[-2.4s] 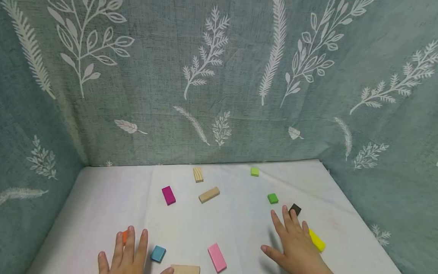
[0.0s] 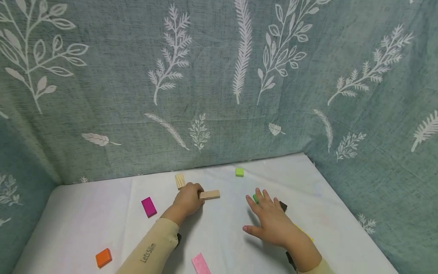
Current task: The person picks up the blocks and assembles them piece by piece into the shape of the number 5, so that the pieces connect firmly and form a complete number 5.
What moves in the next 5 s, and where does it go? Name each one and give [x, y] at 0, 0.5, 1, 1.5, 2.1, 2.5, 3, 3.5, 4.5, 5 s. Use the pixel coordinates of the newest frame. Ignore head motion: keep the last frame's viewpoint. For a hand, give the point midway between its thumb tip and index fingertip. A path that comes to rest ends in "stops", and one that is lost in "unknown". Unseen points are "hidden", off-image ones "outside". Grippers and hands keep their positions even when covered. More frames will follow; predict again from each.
small darker green block: [256, 198] [256, 198] [258, 197] [258, 194] [232, 193] [226, 191] [222, 192] stops
left hand: [199, 197] [197, 197] [196, 197] [196, 196] [196, 197] [196, 197] [196, 197] [197, 198] [140, 212] [144, 213]
right hand: [240, 210] [256, 198] [254, 197] [250, 195] [226, 193] [220, 192] [217, 192] [216, 193] [240, 212] [241, 224]

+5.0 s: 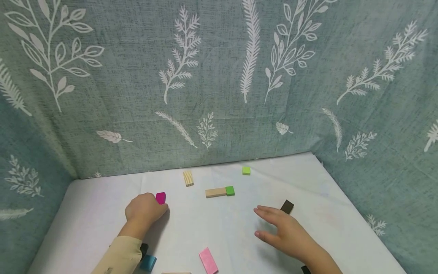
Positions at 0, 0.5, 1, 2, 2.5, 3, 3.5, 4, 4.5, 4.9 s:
magenta block: [160, 199] [176, 202] [189, 208] [195, 201] [200, 200] stops
left hand: [153, 208] [167, 207] [181, 216] [188, 203] [194, 202] [195, 202] [194, 199] [169, 209] [139, 240] [148, 251]
right hand: [248, 221] [242, 223] [238, 224] [227, 217] [219, 211] [217, 209] unknown

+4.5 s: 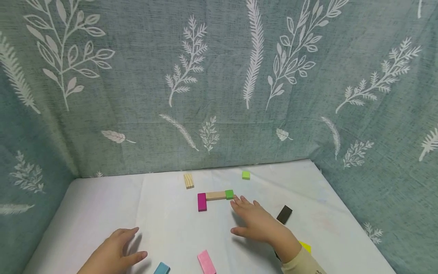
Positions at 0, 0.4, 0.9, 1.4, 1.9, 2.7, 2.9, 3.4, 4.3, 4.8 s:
striped wooden block: [188, 180] [188, 180] [188, 180] [188, 180] [189, 180] [189, 183] [188, 186] [189, 210] [201, 226] [203, 221]
left hand: [139, 239] [149, 250] [172, 209] [183, 182] [182, 179] [183, 184] [182, 186] [184, 210] [193, 228] [195, 227]
right hand: [225, 215] [200, 205] stops

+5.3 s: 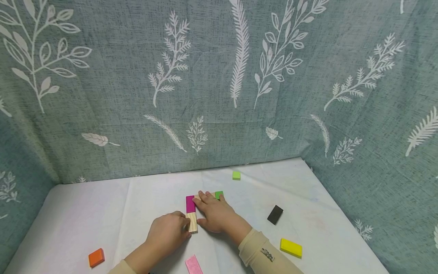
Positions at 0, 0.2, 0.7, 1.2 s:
left hand: [184, 229] [184, 227] [187, 208] [189, 204]

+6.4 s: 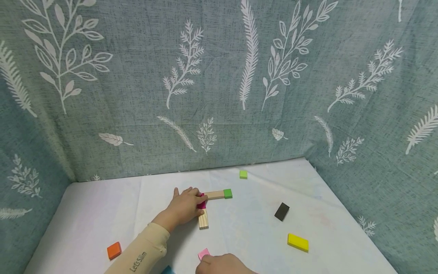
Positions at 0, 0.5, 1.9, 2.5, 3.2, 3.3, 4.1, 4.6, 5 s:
plain long wooden block: hidden [230, 246] [233, 223] [231, 223] [222, 222] stops

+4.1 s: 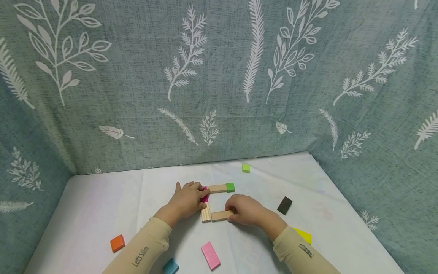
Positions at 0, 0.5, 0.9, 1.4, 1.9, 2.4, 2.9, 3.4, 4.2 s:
right hand: [222, 215] [222, 214] [226, 211] [226, 211] [227, 211] [225, 211] [227, 208] [268, 188] [280, 203]

